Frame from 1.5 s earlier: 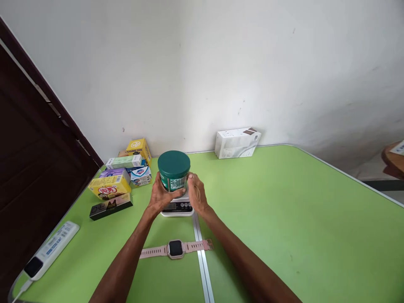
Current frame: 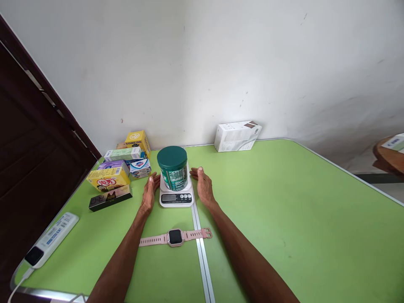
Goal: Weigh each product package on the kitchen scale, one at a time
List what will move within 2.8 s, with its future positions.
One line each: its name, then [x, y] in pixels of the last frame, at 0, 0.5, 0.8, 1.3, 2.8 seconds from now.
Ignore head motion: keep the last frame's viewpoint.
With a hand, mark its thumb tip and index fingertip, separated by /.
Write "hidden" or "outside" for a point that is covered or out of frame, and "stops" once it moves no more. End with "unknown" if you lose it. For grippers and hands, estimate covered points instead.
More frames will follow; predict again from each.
green tub with lid: [174, 168] [174, 168] [175, 169] [146, 178] [123, 179]
left hand: [150, 176]/[158, 172] [159, 180]/[156, 171] [170, 173]/[164, 160] [143, 180]/[139, 169] [137, 184]/[106, 178]
right hand: [201, 167]/[189, 171] [202, 168]/[193, 165] [185, 168]/[180, 159] [152, 174]/[150, 164] [157, 168]/[161, 155]

